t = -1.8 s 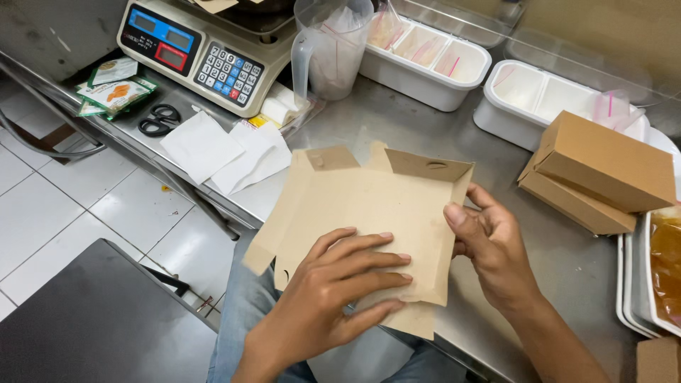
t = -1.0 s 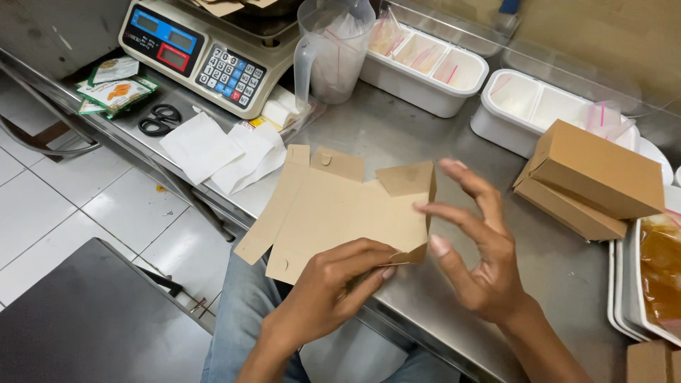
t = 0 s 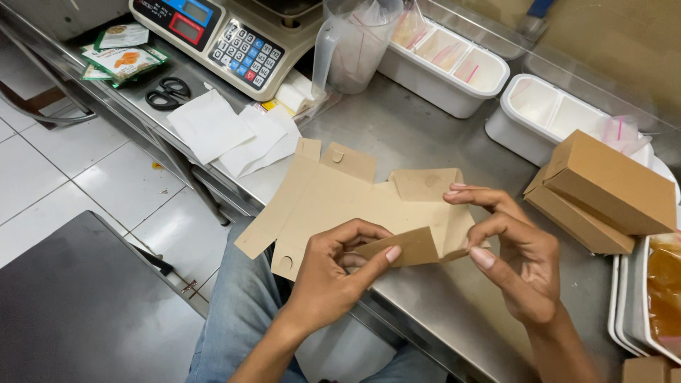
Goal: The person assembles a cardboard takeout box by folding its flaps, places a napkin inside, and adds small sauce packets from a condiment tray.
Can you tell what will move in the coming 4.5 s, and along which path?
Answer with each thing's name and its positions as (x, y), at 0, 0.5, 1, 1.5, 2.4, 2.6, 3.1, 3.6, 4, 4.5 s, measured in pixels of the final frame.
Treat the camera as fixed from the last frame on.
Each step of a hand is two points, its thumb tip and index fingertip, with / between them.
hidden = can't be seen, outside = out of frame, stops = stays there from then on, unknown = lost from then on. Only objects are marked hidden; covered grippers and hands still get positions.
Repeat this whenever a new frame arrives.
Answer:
left hand: (396, 250)/(393, 245) (408, 257)/(407, 254) (409, 258)/(409, 254) (408, 258)/(409, 256) (408, 259)/(407, 258) (406, 255)/(407, 252) (409, 261)/(401, 257) (409, 256)/(406, 255) stops
right hand: (479, 253)/(467, 254) (443, 255)/(448, 254) (427, 269)/(427, 279) (428, 269)/(431, 280) (429, 273)/(438, 291) (434, 279)/(432, 276) (427, 279)/(437, 287) (429, 270)/(429, 283) (426, 275)/(432, 289) (429, 269)/(437, 289)

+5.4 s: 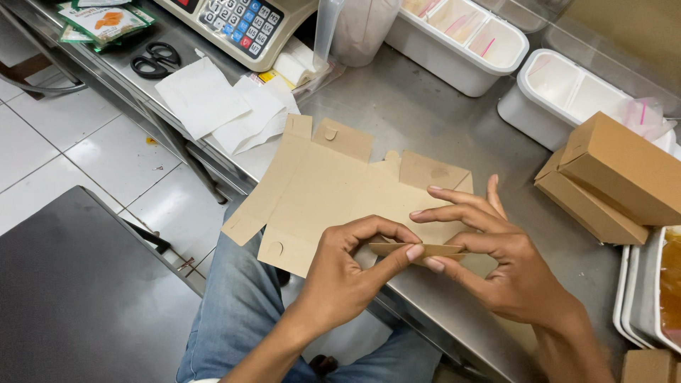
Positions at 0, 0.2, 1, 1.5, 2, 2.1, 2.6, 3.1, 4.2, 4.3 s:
brown foldable cardboard takeout box: (351, 197) (351, 196) (361, 189) (378, 194) (379, 203) (380, 201) (384, 203) (379, 203) stops
left hand: (420, 247)/(418, 245) (417, 246)/(417, 245) (392, 230)/(386, 219) (401, 238)/(394, 227) (403, 248)/(397, 239) (403, 250)/(399, 242) (409, 260)/(406, 249) (409, 260)/(405, 246) (409, 249)/(400, 233) (409, 250)/(401, 232)
right hand: (431, 263)/(443, 278) (426, 266)/(434, 279) (489, 225)/(493, 193) (415, 270)/(421, 258) (425, 263)/(438, 268) (428, 262)/(441, 272) (434, 257)/(454, 273) (430, 254)/(441, 263) (437, 246)/(443, 247) (436, 245)/(442, 246)

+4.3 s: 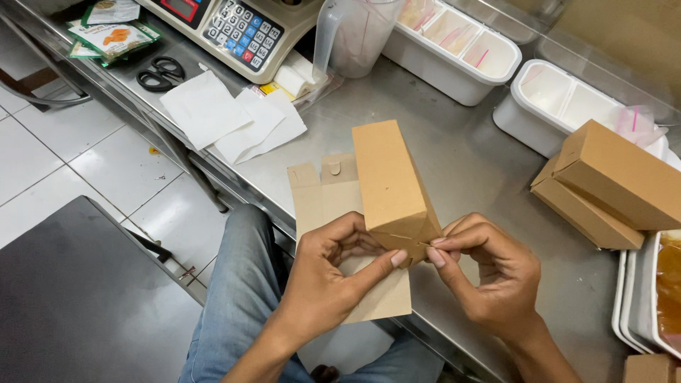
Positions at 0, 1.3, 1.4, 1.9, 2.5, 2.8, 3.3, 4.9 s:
brown foldable cardboard takeout box: (375, 206) (422, 201) (435, 190) (388, 236) (354, 212) (357, 217) (370, 225) (376, 232)
left hand: (405, 255)/(397, 238) (399, 270)/(401, 273) (385, 258)/(404, 252) (418, 271)/(421, 230) (422, 260)/(423, 238) (426, 261)/(426, 229) (423, 260)/(413, 239) unknown
right hand: (432, 250)/(437, 251) (505, 275)/(508, 171) (499, 279)/(539, 174) (416, 301)/(462, 241) (453, 253)/(453, 245) (446, 249)/(453, 256) (469, 246)/(478, 253) (485, 247)/(471, 217)

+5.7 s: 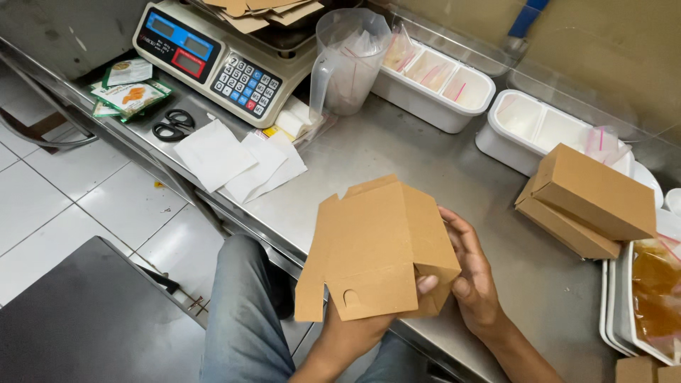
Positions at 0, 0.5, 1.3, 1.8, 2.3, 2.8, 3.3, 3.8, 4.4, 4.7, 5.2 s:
brown foldable cardboard takeout box: (378, 247) (392, 229) (433, 168) (433, 172) (432, 169) (416, 175) (414, 183) (414, 183) (400, 185) stops
left hand: (429, 283)/(416, 252) (430, 268)/(425, 247) (446, 211)/(446, 213) (472, 226)/(451, 208) (443, 209)/(448, 216) (444, 224)/(451, 216) (446, 234)/(440, 233) (445, 239)/(439, 233) (442, 236)/(436, 232) (443, 237)/(442, 232) (443, 235)/(438, 222)
right hand: (457, 283)/(440, 212) (460, 268)/(458, 202) (467, 243)/(502, 204) (477, 223)/(478, 216) (486, 221)/(484, 212) (469, 230)/(468, 225) (467, 230)/(466, 226) (461, 234)/(464, 232) (454, 235)/(457, 229) (451, 236)/(453, 229) (449, 240)/(449, 223)

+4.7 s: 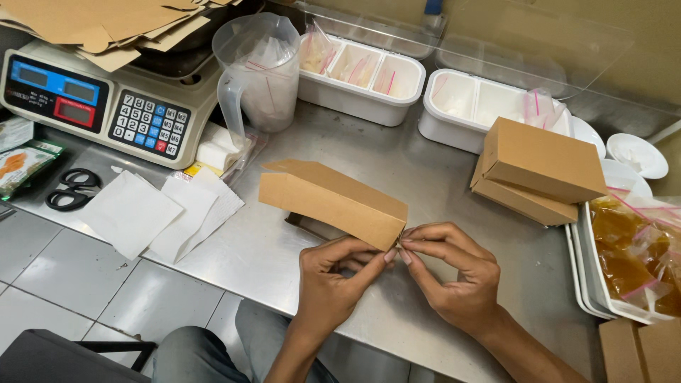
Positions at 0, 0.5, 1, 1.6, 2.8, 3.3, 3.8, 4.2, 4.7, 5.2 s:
brown foldable cardboard takeout box: (335, 207) (331, 207) (330, 203) (348, 196) (401, 216) (406, 235) (427, 227) (429, 205) (431, 212) (434, 214)
left hand: (393, 256)/(390, 251) (393, 253)/(384, 240) (385, 252)/(365, 235) (394, 256)/(374, 232) (337, 240)/(323, 231) (337, 229)/(343, 207) (366, 245)/(378, 218) (381, 249)/(386, 231) (386, 257)/(382, 245) (388, 257)/(385, 246)
right hand: (403, 251)/(402, 244) (402, 256)/(396, 237) (405, 252)/(392, 240) (395, 255)/(412, 224) (462, 225)/(463, 184) (455, 220)/(480, 166) (426, 264)/(418, 261) (423, 245)/(429, 238) (419, 254)/(419, 253) (413, 263)/(417, 255)

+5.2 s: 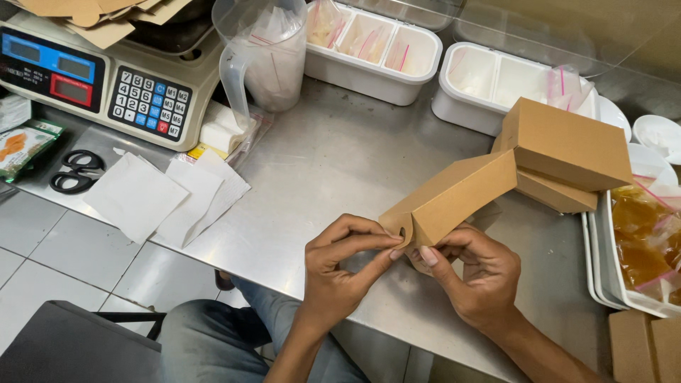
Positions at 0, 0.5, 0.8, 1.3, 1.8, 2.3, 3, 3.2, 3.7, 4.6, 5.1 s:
brown foldable cardboard takeout box: (449, 204) (452, 207) (461, 211) (462, 210) (429, 226) (424, 239) (431, 245) (431, 250) (432, 259) (384, 184) (396, 146)
left hand: (400, 248)/(398, 237) (405, 252)/(404, 241) (406, 253)/(403, 243) (402, 244)/(393, 233) (355, 225)/(351, 211) (344, 222)/(344, 206) (404, 243)/(378, 188) (412, 251)/(386, 197) (388, 248)/(353, 185) (357, 249)/(363, 178) (363, 197)/(360, 146)
right hand: (424, 252)/(428, 244) (419, 254)/(421, 252) (418, 255)/(421, 250) (422, 259)/(408, 243) (422, 282)/(401, 274) (462, 244)/(495, 196) (486, 198)/(467, 195) (481, 192)/(461, 178) (473, 181)/(467, 199) (441, 120)/(424, 129) (463, 112)/(462, 105)

